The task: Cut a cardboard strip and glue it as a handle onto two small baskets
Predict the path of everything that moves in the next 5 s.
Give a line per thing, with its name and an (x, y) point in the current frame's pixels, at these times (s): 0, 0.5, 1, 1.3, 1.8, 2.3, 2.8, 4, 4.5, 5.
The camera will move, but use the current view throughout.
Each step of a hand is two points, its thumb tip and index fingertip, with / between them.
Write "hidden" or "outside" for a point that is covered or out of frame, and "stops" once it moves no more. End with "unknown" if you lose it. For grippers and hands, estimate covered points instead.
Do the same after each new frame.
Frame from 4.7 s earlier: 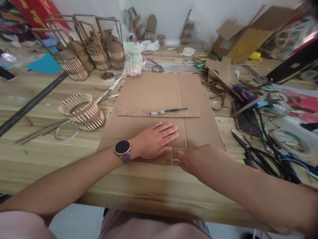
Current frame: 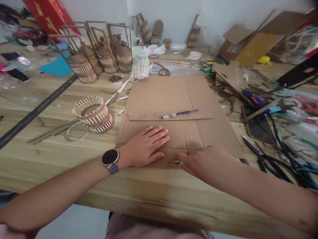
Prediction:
yellow and black utility knife: (181, 163) (182, 163) (177, 162) (182, 164) (193, 166) (205, 159) (183, 163) hidden hidden (200, 166)
large brown cardboard sheet: (173, 118) (173, 118) (173, 118) (173, 118) (173, 118) (173, 118) (173, 118) (173, 118) (175, 118) (181, 115)
right hand: (186, 162)/(185, 163) (185, 163)/(186, 164) (195, 164)/(184, 166) (201, 163)/(188, 166) (208, 164)/(197, 166) (198, 162)/(200, 162) (183, 163)/(187, 165) unknown

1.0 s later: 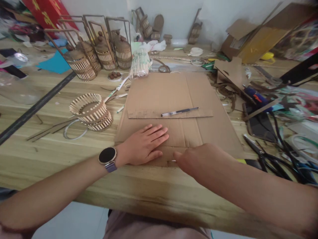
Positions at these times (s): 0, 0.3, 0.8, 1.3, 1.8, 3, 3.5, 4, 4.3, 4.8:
yellow and black utility knife: (176, 161) (181, 162) (192, 164) (205, 158) (182, 161) hidden hidden (199, 165) (181, 156) (175, 155)
large brown cardboard sheet: (173, 116) (173, 116) (173, 116) (173, 116) (173, 116) (173, 116) (175, 116) (181, 113) stops
right hand: (194, 162)/(183, 164) (200, 162)/(188, 164) (207, 162)/(196, 164) (197, 160)/(200, 160) (183, 161)/(186, 163) unknown

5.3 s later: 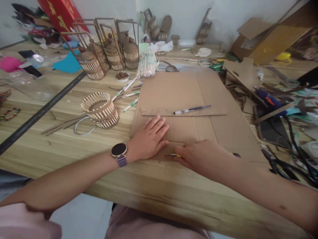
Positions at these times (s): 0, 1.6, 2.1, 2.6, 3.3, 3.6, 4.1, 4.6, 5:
yellow and black utility knife: (178, 156) (197, 160) hidden hidden (181, 157) (181, 157) (179, 157) (174, 155) (175, 155)
right hand: (178, 158)/(183, 157) (205, 159)/(198, 159) unknown

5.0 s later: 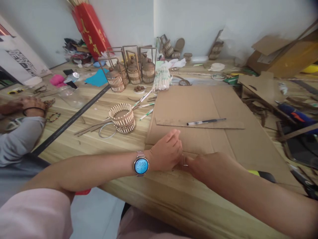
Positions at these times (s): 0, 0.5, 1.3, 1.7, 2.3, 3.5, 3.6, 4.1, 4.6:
yellow and black utility knife: (188, 166) (187, 166) (221, 174) (233, 173) (185, 166) (182, 167) (180, 166) (183, 168) (196, 171)
left hand: (181, 155)/(180, 142) (180, 153)/(185, 142) (179, 153)/(185, 143) (168, 143)/(170, 136) (175, 148)/(176, 138) (175, 149)/(177, 138) (175, 150)/(180, 141) (175, 152)/(182, 144) (176, 152)/(182, 144)
right hand: (203, 166)/(193, 168) (198, 168)/(190, 170) (225, 174)/(221, 174) (226, 173)/(228, 177) (187, 168)/(189, 168) (191, 168)/(190, 170) (197, 169)/(189, 172) (201, 171)/(189, 172) (217, 173)/(207, 176)

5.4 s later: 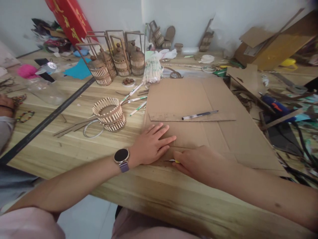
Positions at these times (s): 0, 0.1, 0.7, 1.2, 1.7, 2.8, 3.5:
yellow and black utility knife: (177, 161) (176, 161) (180, 162) (209, 165) (180, 164) (166, 162) (164, 162)
right hand: (179, 163)/(183, 164) (180, 163)/(183, 164) (192, 162)/(187, 165) (208, 165)/(207, 168) (183, 166)/(185, 167) (172, 163)/(169, 160) (172, 164)/(166, 162)

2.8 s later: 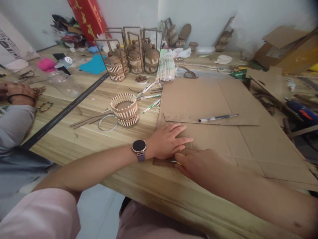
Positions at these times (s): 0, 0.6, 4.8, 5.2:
yellow and black utility knife: (178, 163) (177, 162) (167, 161) (169, 162)
left hand: (183, 147)/(190, 139) (183, 147)/(191, 140) (182, 149)/(190, 139) (181, 153)/(193, 150)
right hand: (185, 164)/(182, 161) (186, 165)/(179, 162) (176, 160)/(175, 162) (180, 161)/(176, 161)

